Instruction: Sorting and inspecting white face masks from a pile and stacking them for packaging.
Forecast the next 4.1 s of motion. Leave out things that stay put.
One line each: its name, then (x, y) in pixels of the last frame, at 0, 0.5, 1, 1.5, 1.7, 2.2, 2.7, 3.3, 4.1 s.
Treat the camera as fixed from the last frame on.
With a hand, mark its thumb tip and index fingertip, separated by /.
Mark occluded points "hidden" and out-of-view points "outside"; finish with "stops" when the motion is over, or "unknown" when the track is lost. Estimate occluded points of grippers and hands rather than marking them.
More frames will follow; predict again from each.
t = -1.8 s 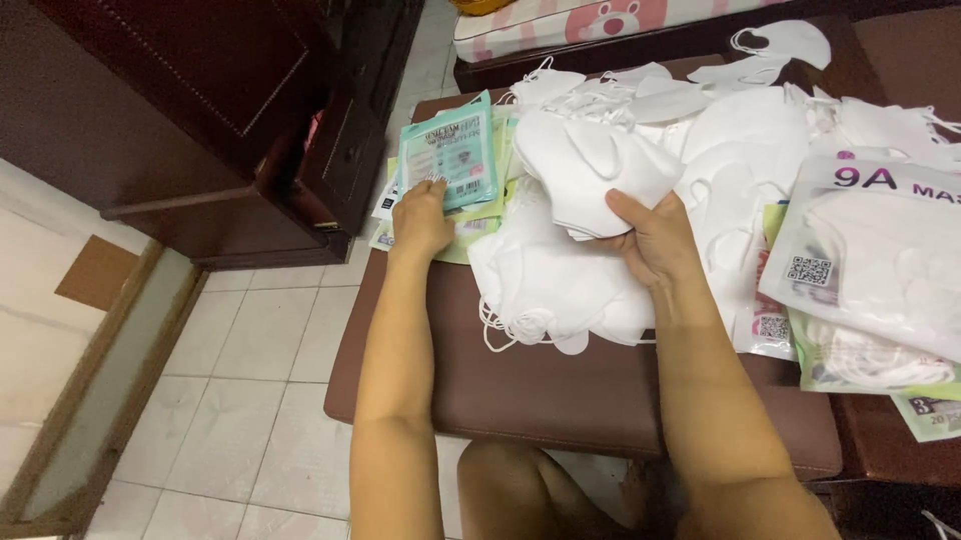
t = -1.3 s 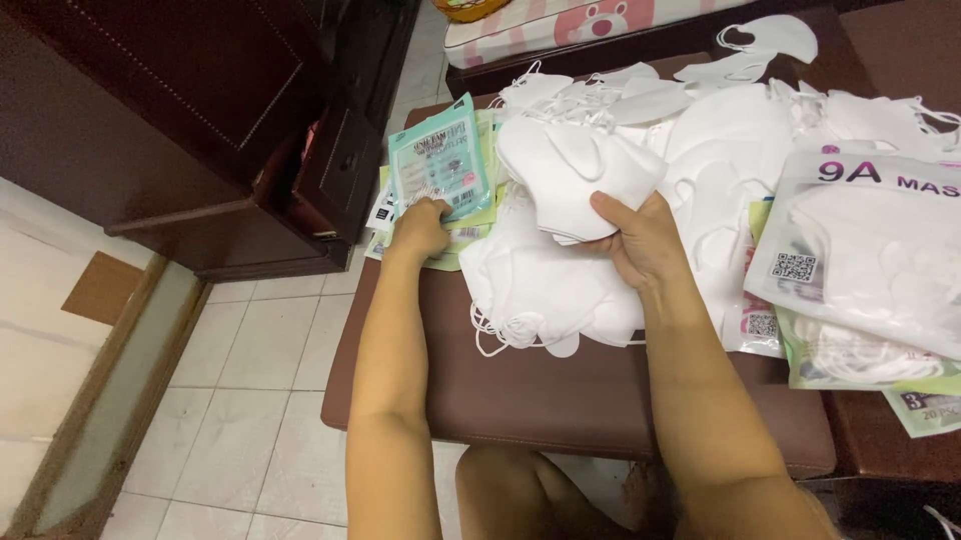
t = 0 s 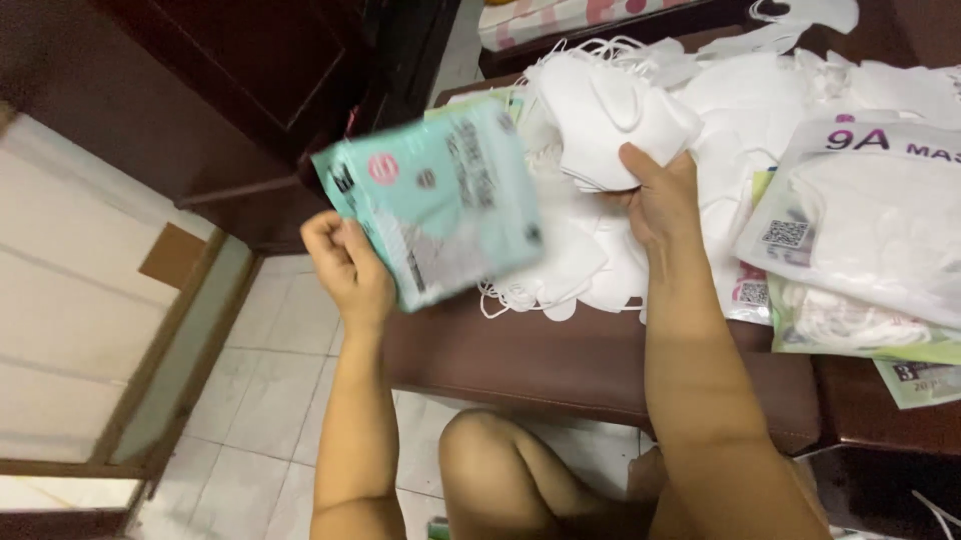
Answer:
teal mask pouch: (435, 199) (503, 282) (498, 270) (484, 271) (491, 265) (517, 238) (468, 242) (492, 236) (502, 239)
thick stack of white masks: (613, 120) (625, 118) (625, 124) (609, 268) (568, 289) (584, 286) (605, 269) (602, 285) (615, 293)
left hand: (348, 224)/(348, 219) (502, 262)/(492, 251) (542, 279)/(541, 274) (548, 282)/(533, 262) (563, 284)/(552, 257) (571, 284)/(555, 240) (551, 253)/(551, 231) (540, 249)/(546, 228) (548, 256)/(549, 233)
right hand: (625, 144)/(641, 126) (636, 143)/(650, 113) (641, 152)/(653, 123) (644, 280)/(648, 250) (615, 301)/(610, 263) (620, 291)/(612, 253) (635, 285)/(633, 237) (633, 301)/(639, 265) (640, 305)/(640, 270)

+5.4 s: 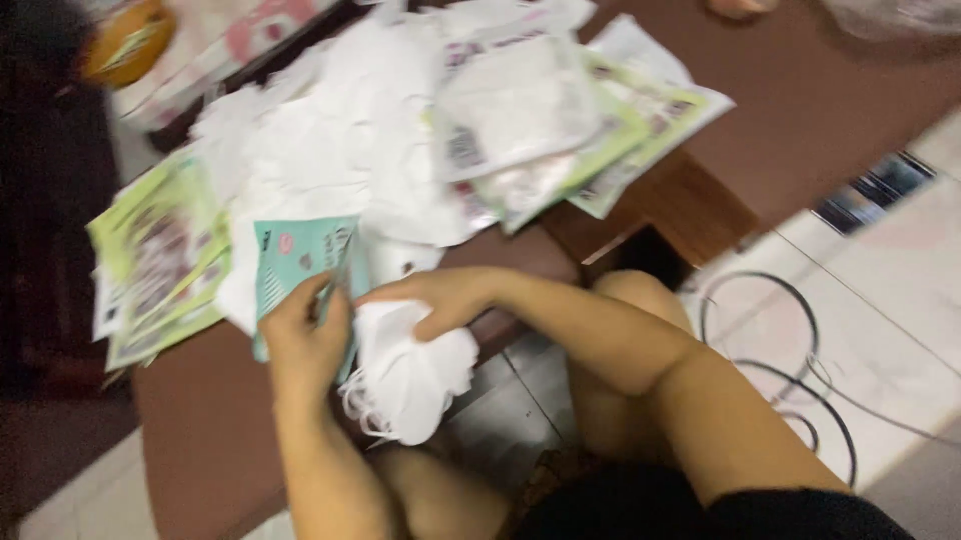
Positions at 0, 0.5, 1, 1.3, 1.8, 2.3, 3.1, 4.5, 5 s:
teal mask pouch: (305, 282) (319, 284) (274, 293) (239, 293) (250, 303) (253, 304) (294, 273) (345, 283) (363, 294)
thick stack of white masks: (410, 368) (416, 374) (342, 253) (354, 286) (374, 274) (367, 292) (370, 281) (361, 316) (362, 332)
left hand: (340, 298)/(330, 278) (271, 294)/(265, 273) (298, 283)/(284, 289) (253, 302)/(241, 291) (312, 287)/(302, 273) (310, 283)/(307, 270) (358, 279)/(355, 263) (420, 300)/(424, 264) (434, 299)/(439, 267)
right hand: (423, 340)/(367, 304) (426, 340)/(393, 328) (402, 245)/(385, 207) (393, 276)/(382, 243) (390, 273)/(384, 243) (383, 288)/(369, 261) (378, 275)/(375, 250) (400, 281)/(400, 280) (508, 297)/(496, 297)

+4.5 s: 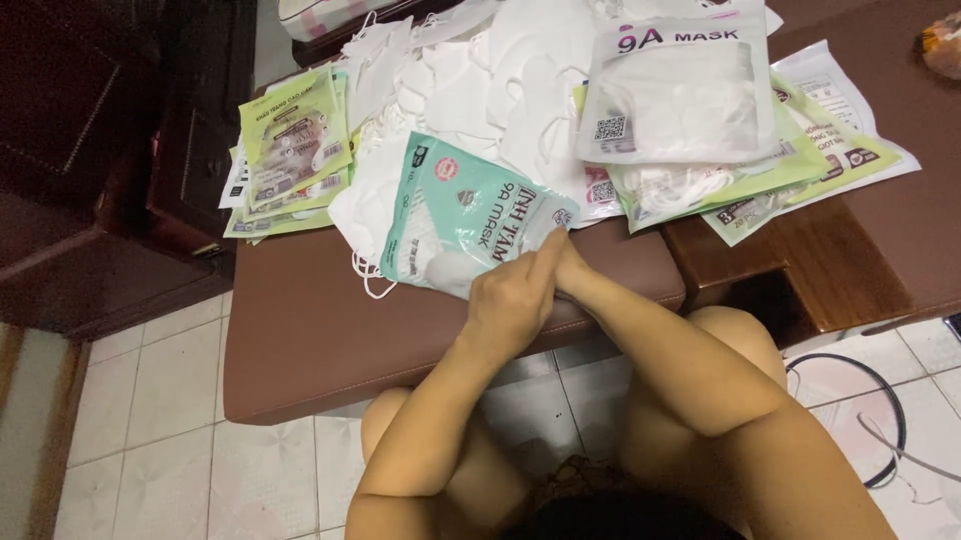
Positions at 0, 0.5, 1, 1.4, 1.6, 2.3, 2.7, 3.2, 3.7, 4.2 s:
teal mask pouch: (473, 222) (482, 237) (492, 210) (476, 223) (458, 196) (508, 245) (500, 246) (561, 108) (664, 88) (632, 133)
left hand: (545, 259)/(562, 226) (559, 263)/(576, 233) (554, 332)/(548, 222) (470, 254)/(497, 216) (423, 244)/(427, 208) (432, 219)/(439, 225) (445, 213)/(451, 220) (405, 206)/(399, 185) (402, 212)/(389, 202) (432, 213)/(426, 205)
right hand: (520, 236)/(518, 236) (615, 287)/(600, 283) (547, 212)/(528, 211) (546, 202)/(522, 199) (562, 181)/(579, 141) (551, 191)/(546, 182) (552, 181)/(544, 184) (604, 133)/(629, 121) (707, 80)/(733, 35) (515, 228)/(512, 202)

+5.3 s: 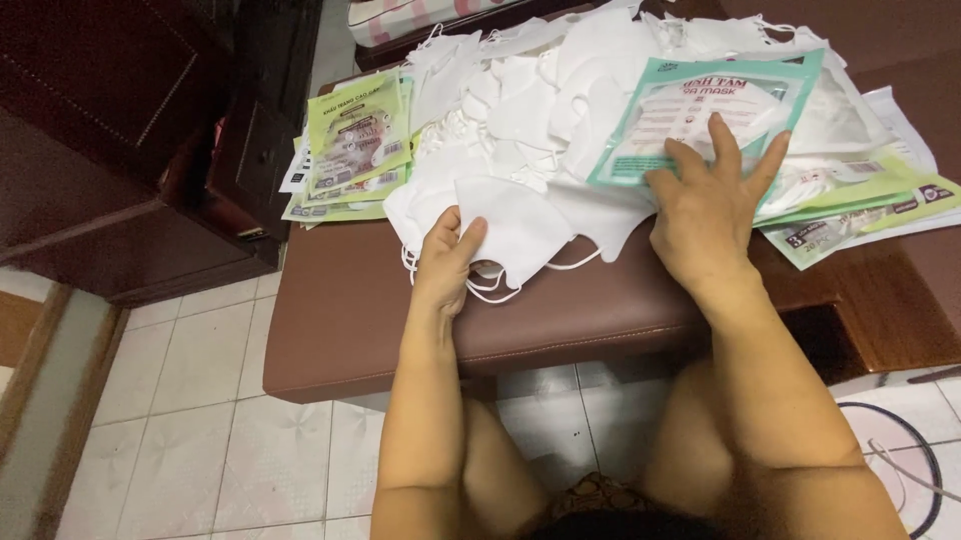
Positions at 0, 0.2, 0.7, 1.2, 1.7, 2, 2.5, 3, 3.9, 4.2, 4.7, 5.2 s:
teal mask pouch: (706, 126) (722, 112) (730, 96) stops
small stack of white masks: (508, 225) (505, 221) (476, 212) (449, 211) (427, 200) (385, 197) (394, 199) (377, 192) (359, 201) (360, 204) (358, 202) (433, 224)
white face mask: hidden (588, 209) (588, 209) (556, 220) hidden hidden hidden hidden hidden hidden hidden hidden
white face mask: hidden hidden hidden hidden hidden (467, 210) (467, 210) (467, 210) (467, 210) (467, 210) (460, 175) (436, 223)
left hand: (482, 221)/(484, 208) (477, 222)/(479, 206) (449, 218)/(408, 175) (446, 206)/(451, 194) (401, 216)/(339, 186) (366, 224)/(363, 201) (371, 223)/(371, 199) (358, 222)/(352, 199) (342, 227)/(343, 205) (343, 227)/(346, 204) (344, 222)/(344, 203) (410, 209)/(404, 202)
right hand: (642, 203)/(645, 170) (687, 184)/(685, 163) (589, 236)/(587, 210) (593, 207)/(590, 204) (562, 235)/(560, 213) (542, 252)/(539, 222) (564, 245)/(556, 226) (569, 277)/(560, 247) (497, 181)/(494, 178) (480, 201)/(482, 170) (493, 156)/(492, 148) (459, 192)/(460, 196)

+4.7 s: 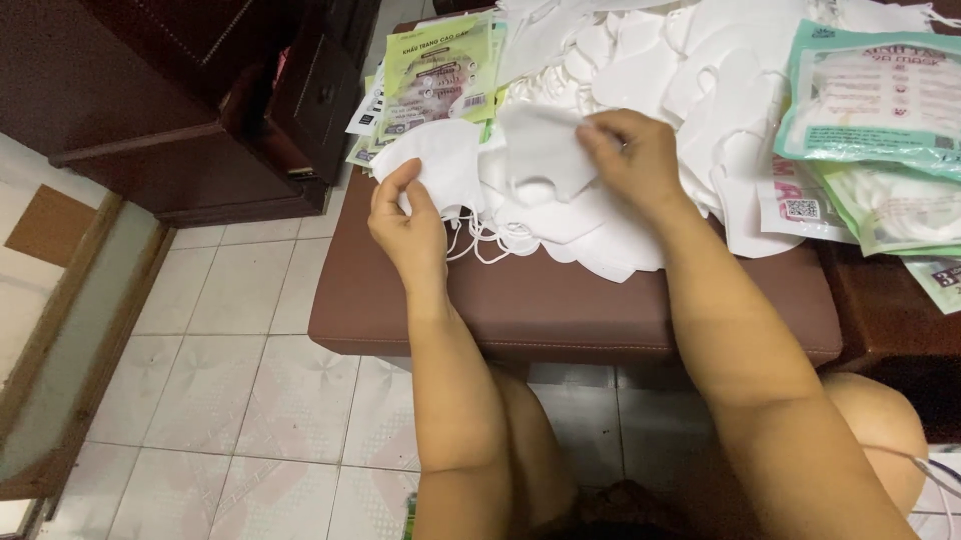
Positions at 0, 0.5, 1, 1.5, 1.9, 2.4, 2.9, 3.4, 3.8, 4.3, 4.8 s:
small stack of white masks: (432, 165) (506, 200) (441, 170) (434, 172) (509, 203) (442, 180) (437, 174) (435, 174) (430, 176) (460, 173) (420, 172)
white face mask: (547, 150) (513, 199) hidden hidden hidden hidden hidden hidden hidden hidden hidden
white face mask: hidden hidden (543, 193) (534, 192) (529, 216) hidden hidden hidden hidden hidden hidden
white face mask: hidden hidden hidden hidden hidden (534, 156) (536, 163) (539, 166) (548, 125) (472, 171) hidden
left hand: (415, 185)/(419, 164) (487, 181)/(480, 172) (418, 186)/(421, 160) (417, 188)/(423, 164) (487, 170)/(494, 178) (408, 185)/(382, 150) (407, 187)/(415, 160) (407, 191)/(415, 162) (404, 191)/(411, 167) (434, 175)/(428, 159) (390, 183)/(392, 157)
right hand: (584, 133)/(584, 125) (541, 169)/(539, 173) (559, 201)/(575, 163) (561, 200)/(563, 181) (541, 205)/(535, 164) (552, 173)/(564, 117) (570, 155)/(570, 135) (555, 163)/(571, 132) (591, 119)/(594, 85) (557, 148)/(566, 115) (583, 156)/(586, 146)

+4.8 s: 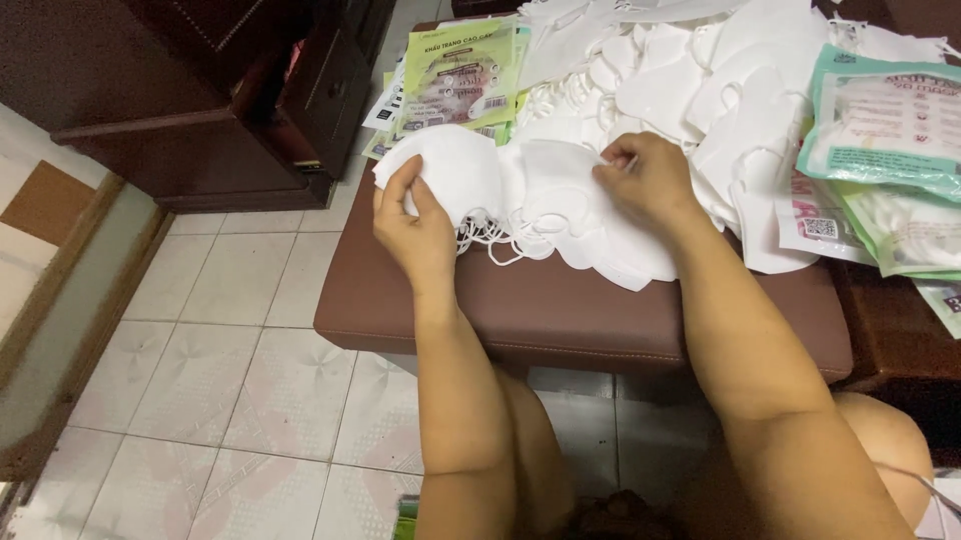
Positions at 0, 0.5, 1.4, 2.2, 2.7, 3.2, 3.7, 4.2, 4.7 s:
small stack of white masks: (446, 174) (518, 202) (444, 165) (451, 175) (509, 201) (450, 183) (457, 183) (523, 206) (420, 161)
white face mask: (559, 180) (534, 202) hidden hidden hidden hidden hidden hidden hidden
white face mask: hidden hidden (553, 167) (620, 88) (524, 202) (462, 183) hidden hidden hidden
white face mask: hidden hidden hidden (562, 199) (562, 199) (562, 199) (574, 139) (535, 203) hidden
left hand: (416, 183)/(420, 158) (478, 161)/(492, 170) (415, 177)/(409, 153) (425, 177)/(424, 156) (475, 173)/(476, 175) (419, 167)/(421, 166) (425, 173)/(429, 173) (494, 168)/(492, 176) (365, 173)/(366, 175)
right hand: (604, 170)/(608, 161) (577, 184)/(577, 178) (579, 191)/(599, 160) (636, 124)/(636, 128) (564, 225)/(567, 221) (590, 191)/(611, 151) (630, 125)/(639, 115) (575, 164)/(579, 162) (579, 167)/(580, 146)

